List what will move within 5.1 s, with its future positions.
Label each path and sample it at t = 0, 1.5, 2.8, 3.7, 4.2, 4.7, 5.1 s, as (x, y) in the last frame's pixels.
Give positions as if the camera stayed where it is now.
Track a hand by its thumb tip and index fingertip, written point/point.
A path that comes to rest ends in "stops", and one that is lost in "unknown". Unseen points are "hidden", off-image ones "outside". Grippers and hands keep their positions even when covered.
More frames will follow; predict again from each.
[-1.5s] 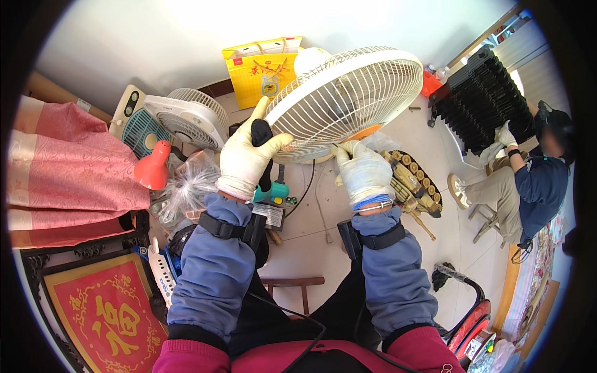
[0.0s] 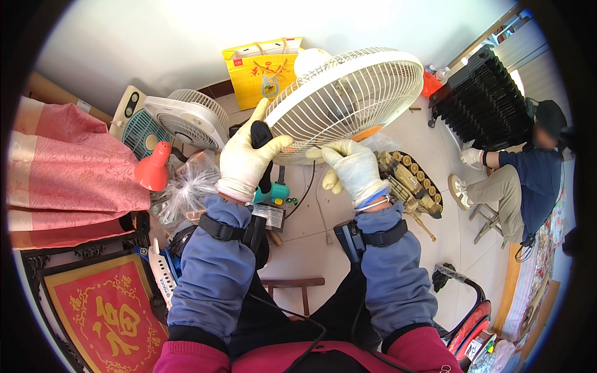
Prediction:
small thin black brush: hidden (342, 149) (337, 151) (336, 151) (328, 154) (332, 155) (338, 152)

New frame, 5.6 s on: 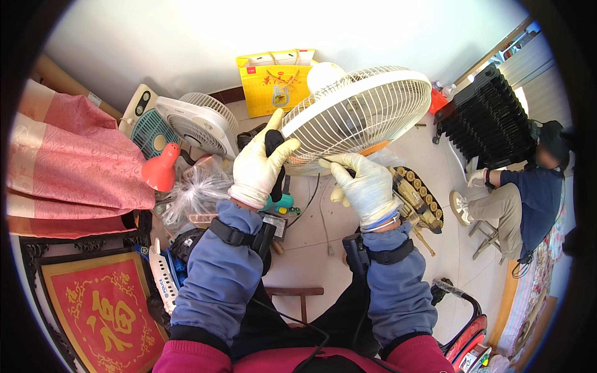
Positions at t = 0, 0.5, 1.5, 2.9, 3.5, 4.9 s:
black cloth: (274, 146) (275, 147) (271, 148) (272, 148) (252, 174) (290, 240)
small thin black brush: (340, 166) (327, 166) (365, 164) (359, 168) (351, 166) (303, 181)
left hand: (298, 144)/(279, 114) (299, 146)/(280, 116) (296, 145)/(279, 116) (295, 145)/(279, 117) (237, 118)/(245, 116) (313, 213)/(314, 215)
right hand: (333, 164)/(329, 162) (323, 159)/(325, 151) (356, 157)/(355, 161) (352, 166)/(347, 169) (349, 165)/(343, 168) (309, 185)/(299, 149)

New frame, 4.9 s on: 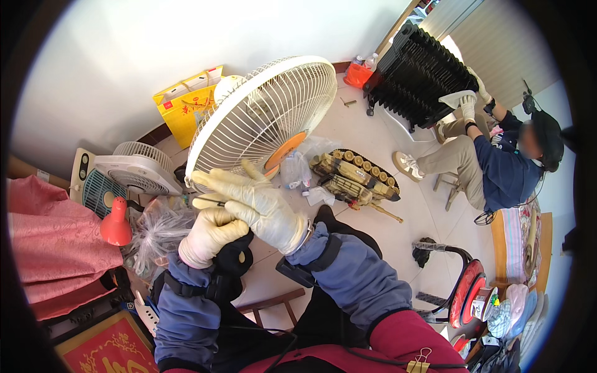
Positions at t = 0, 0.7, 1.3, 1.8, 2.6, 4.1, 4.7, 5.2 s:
black cloth: (233, 258) (196, 219) (249, 176) (270, 164) (309, 155) (248, 213) (262, 190) (224, 217)
small thin black brush: (216, 202) hidden hidden (175, 181) (167, 180) (172, 179) (166, 170) (156, 165)
left hand: (245, 227)/(248, 228) (140, 192)/(167, 162) (154, 171)/(164, 150) (191, 165)/(186, 145) (185, 168)/(183, 148) (188, 159)/(186, 145) (183, 149)/(189, 136) (170, 157)/(180, 147)
right hand: (224, 205)/(203, 175) (211, 248)/(217, 160) (251, 200)/(250, 153) (258, 178)/(272, 165) (309, 152)/(325, 144) (252, 214)/(248, 208) (266, 181)/(278, 172) (225, 209)/(233, 213)

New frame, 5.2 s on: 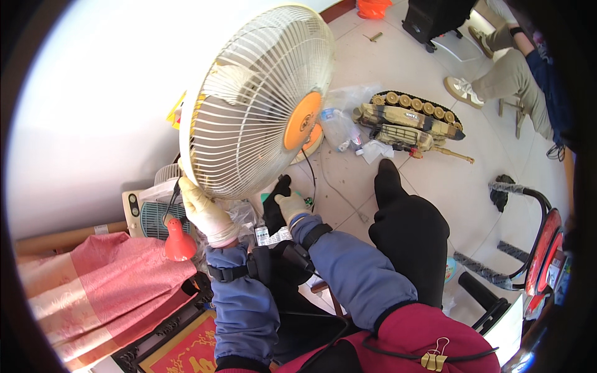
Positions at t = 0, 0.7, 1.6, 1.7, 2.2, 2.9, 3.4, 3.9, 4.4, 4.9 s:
black cloth: (276, 203) (297, 179) (329, 86) (332, 91) (344, 110) (358, 92) (318, 191) (303, 227) (291, 227) (278, 230)
small thin black brush: (174, 194) (172, 192) (172, 194) (172, 194) (187, 188) (185, 192) (186, 193) (241, 235) (233, 191) (224, 200)
left hand: (181, 182)/(192, 165) (175, 187)/(186, 170) (177, 188)/(188, 170) (181, 187)/(189, 171) (194, 175)/(198, 158) (190, 177)/(195, 158) (191, 178)/(189, 159) (265, 222)/(253, 186) (254, 181)/(266, 175) (242, 186)/(265, 181)
right hand: (273, 196)/(286, 196) (297, 176)/(309, 165) (325, 103)/(341, 78) (333, 105)/(341, 91) (346, 107)/(364, 92) (359, 95)/(379, 81) (315, 186)/(314, 171) (275, 216)/(262, 189) (270, 216)/(262, 190) (263, 214)/(256, 185)

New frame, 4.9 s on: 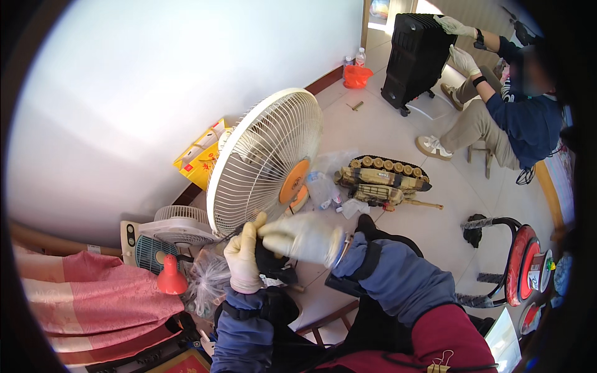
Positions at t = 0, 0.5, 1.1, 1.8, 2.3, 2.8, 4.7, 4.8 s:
black cloth: (274, 261) (282, 271) (267, 259) (260, 255) (224, 203) (220, 177) (215, 178) (215, 178)
small thin black brush: (232, 234) (255, 229) (282, 223) (267, 225) (324, 145) (313, 154) (313, 162) (313, 162)
left hand: (249, 224)/(265, 223) (291, 247)/(293, 255) (261, 227)/(263, 213) (244, 223)/(253, 217) (242, 180)/(200, 133) (252, 142)/(220, 115) (233, 126)/(218, 116) unknown
right hand: (266, 243)/(260, 223) (270, 233)/(265, 228) (284, 226)/(280, 225) (277, 223)/(272, 228) (335, 146)/(330, 152) (319, 154)/(321, 157) (311, 161)/(315, 164) (310, 162)/(314, 163)

